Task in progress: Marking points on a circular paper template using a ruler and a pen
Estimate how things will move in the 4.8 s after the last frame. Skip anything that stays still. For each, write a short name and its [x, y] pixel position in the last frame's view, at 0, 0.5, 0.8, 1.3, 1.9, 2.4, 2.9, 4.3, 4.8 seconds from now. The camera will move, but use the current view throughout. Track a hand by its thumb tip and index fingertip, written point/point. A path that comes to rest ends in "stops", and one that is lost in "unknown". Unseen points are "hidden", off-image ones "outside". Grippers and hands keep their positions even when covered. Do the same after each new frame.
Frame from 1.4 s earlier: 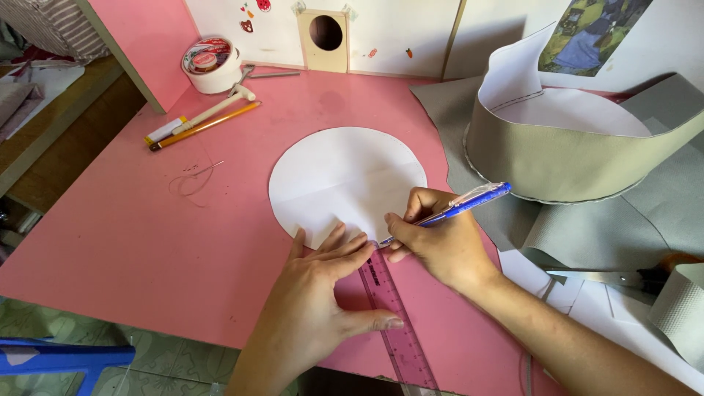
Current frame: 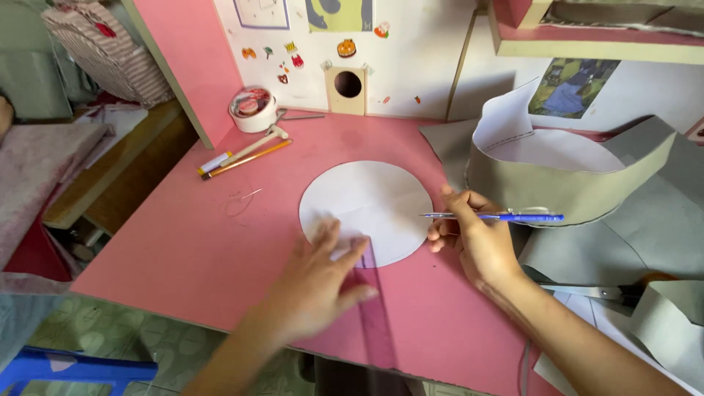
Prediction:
white circular paper template: [366, 213] [366, 213] [366, 213] [366, 228] [371, 225] [368, 232] stops
transparent pink ruler: [375, 319] [317, 299] [314, 322] [288, 329] [280, 315] [356, 322] [451, 369] [458, 318] [457, 316]
blue ballpoint pen: [495, 217] [507, 208] [465, 208] [455, 210] [472, 219] [454, 333] [510, 374] [464, 227] [476, 237]
left hand: [376, 290]/[365, 239] [375, 259]/[370, 206] [350, 272]/[334, 199] [326, 281]/[275, 188] [304, 249]/[282, 202] [316, 223]/[302, 193] [411, 307]/[394, 262] [463, 316]/[410, 280] [460, 317]/[411, 286]
right hand: [444, 186]/[459, 223] [476, 173]/[452, 192] [434, 209]/[444, 193] [407, 220]/[428, 199] [436, 214]/[459, 186] [400, 320]/[419, 307] [462, 366]/[495, 347] [401, 242]/[436, 241] [415, 240]/[444, 254]

